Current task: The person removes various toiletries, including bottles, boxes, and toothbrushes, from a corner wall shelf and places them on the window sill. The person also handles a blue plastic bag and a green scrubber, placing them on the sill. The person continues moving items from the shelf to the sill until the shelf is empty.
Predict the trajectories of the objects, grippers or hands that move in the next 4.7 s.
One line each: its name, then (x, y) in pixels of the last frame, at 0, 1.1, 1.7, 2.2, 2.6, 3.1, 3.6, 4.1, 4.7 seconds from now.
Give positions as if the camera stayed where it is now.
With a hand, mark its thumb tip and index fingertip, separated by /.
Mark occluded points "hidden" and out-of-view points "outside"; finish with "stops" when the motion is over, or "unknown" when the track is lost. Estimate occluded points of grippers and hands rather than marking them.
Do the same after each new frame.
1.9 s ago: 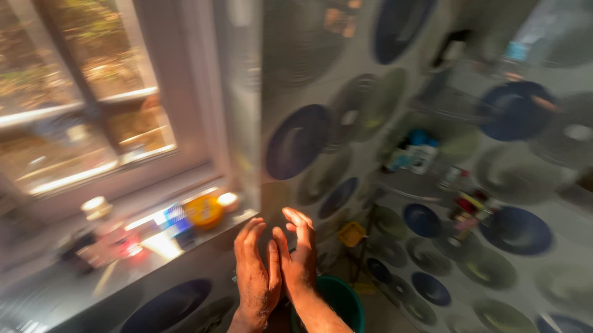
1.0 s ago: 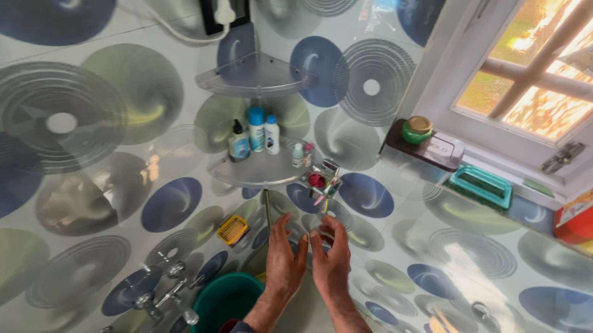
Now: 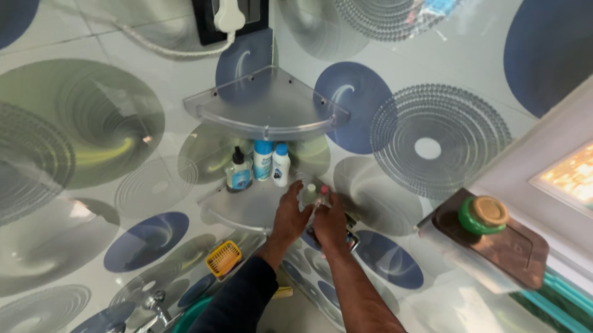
small white-capped bottle of green liquid: (309, 194) (256, 175) (225, 165) (197, 191) (228, 174) (241, 167) (240, 165) (248, 173) (192, 235)
small pink-capped bottle: (323, 195) (289, 168) (270, 160) (234, 187) (277, 164) (280, 156) (276, 156) (275, 169) (232, 215)
soap bottle with black pump: (238, 172) (238, 172) (238, 172) (238, 172) (238, 172) (238, 172) (246, 153) (256, 159) (192, 201)
white bottle with blue cap: (281, 166) (281, 166) (281, 166) (281, 166) (281, 166) (281, 146) (274, 148) (273, 159) (221, 201)
left hand: (311, 206)/(299, 180) (266, 172)/(260, 169) (233, 159)/(214, 132) (206, 186)/(179, 162) (238, 173)/(214, 149) (249, 167)/(227, 146) (249, 165)/(236, 149) (257, 170)/(248, 156) (201, 220)/(176, 203)
right hand: (322, 205)/(329, 192) (276, 171)/(291, 165) (265, 160)/(274, 135) (230, 188)/(235, 157) (270, 167)/(292, 147) (273, 158)/(291, 141) (266, 159)/(276, 147) (265, 168)/(274, 156) (206, 214)/(214, 194)

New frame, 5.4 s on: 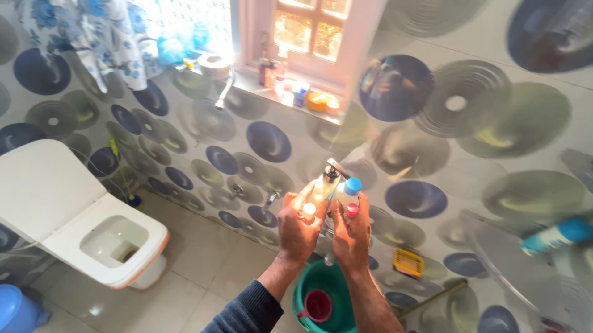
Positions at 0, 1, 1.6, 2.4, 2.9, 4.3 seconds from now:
small white-capped bottle of green liquid: (309, 212) (189, 103) (192, 66) (192, 71) (194, 70) (225, 73)
small pink-capped bottle: (352, 211) (247, 78) (245, 56) (250, 67) (248, 74) (237, 54)
soap bottle with black pump: (324, 186) (192, 73) (201, 37) (205, 46) (207, 49) (252, 78)
white bottle with blue cap: (348, 194) (234, 70) (241, 43) (230, 40) stops
left hand: (326, 202)/(317, 180) (204, 93)/(194, 79) (210, 64)/(204, 50) (209, 68)/(206, 56) (211, 67)/(206, 53) (241, 79)/(248, 67)
right hand: (335, 203)/(344, 192) (234, 72)/(243, 63) (239, 53)/(253, 44) (244, 77)/(252, 73) (242, 83)/(253, 85) (254, 103)/(263, 96)

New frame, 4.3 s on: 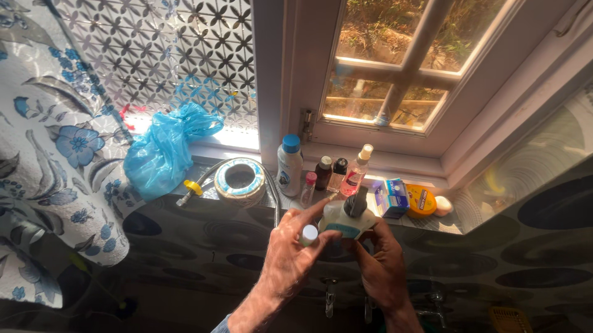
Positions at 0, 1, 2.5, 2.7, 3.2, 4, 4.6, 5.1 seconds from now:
small white-capped bottle of green liquid: (309, 235) (300, 234) (402, 150) (391, 132) stops
soap bottle with black pump: (346, 219) (340, 189) (333, 171) stops
left hand: (339, 236)/(330, 200) (330, 224)/(325, 220) (434, 207)/(409, 163) (441, 208)/(423, 167) (552, 321)/(551, 276) outside outside outside
right hand: (344, 242)/(348, 221) (343, 214)/(359, 195) (399, 159)/(411, 149) (430, 174)/(439, 154) (565, 324)/(562, 301) outside outside outside

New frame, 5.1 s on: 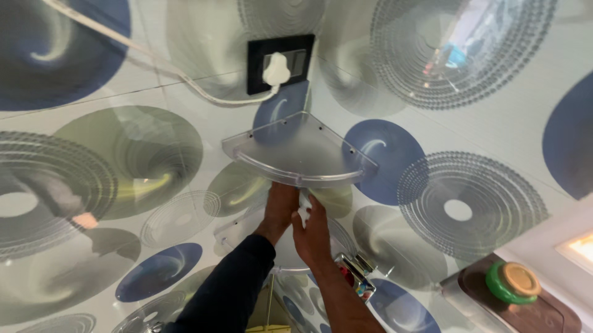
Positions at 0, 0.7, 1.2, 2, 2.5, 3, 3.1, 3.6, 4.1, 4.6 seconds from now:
tall blue and white spray can: (304, 205) outside hidden hidden hidden hidden hidden hidden hidden hidden
left hand: (298, 194)/(297, 179) outside unknown
right hand: (295, 214)/(310, 195) outside unknown

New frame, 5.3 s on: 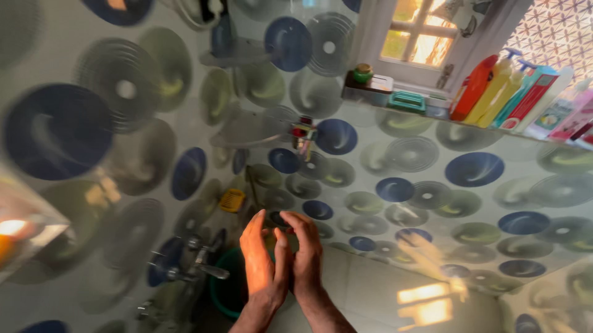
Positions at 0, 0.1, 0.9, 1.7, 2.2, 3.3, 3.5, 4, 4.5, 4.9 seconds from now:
bunch of toothbrushes: (304, 143) (304, 143) (304, 143) (306, 137) (305, 139) (301, 127) (297, 129) (300, 130) (303, 128) (305, 130)
left hand: (281, 241)/(262, 217) (322, 234)/(301, 210) (344, 148)/(332, 136) (310, 133)/(306, 123) (310, 132)/(306, 123) (307, 127)/(303, 120) (304, 126)/(299, 119) (305, 129)/(302, 125) stops
right hand: (283, 240)/(286, 218) (321, 229)/(325, 209) (359, 156)/(360, 148) (309, 124)/(309, 122) (309, 125)/(308, 124) (309, 114)/(307, 107) (314, 125)/(308, 120) (313, 126)/(311, 124) (314, 119)/(310, 115) (312, 119)/(307, 117)

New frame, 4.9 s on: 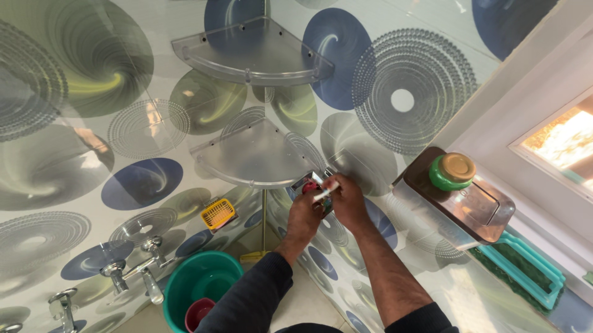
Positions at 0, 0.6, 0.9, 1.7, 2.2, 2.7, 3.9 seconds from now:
bunch of toothbrushes: (325, 191) (321, 194) (317, 191) (318, 192) (323, 184) (308, 177) (295, 188)
left hand: (321, 205)/(323, 192) (327, 196)/(324, 197) (317, 203)/(318, 186) (322, 209)/(306, 180) (314, 212)/(309, 183) (299, 189)/(305, 179) (303, 196)/(298, 194)
right hand: (333, 190)/(326, 185) (330, 200)/(326, 196) (329, 194)/(328, 193) (324, 208)/(323, 200) (329, 180)/(333, 178) (313, 175)/(321, 176) (303, 195)/(309, 190)

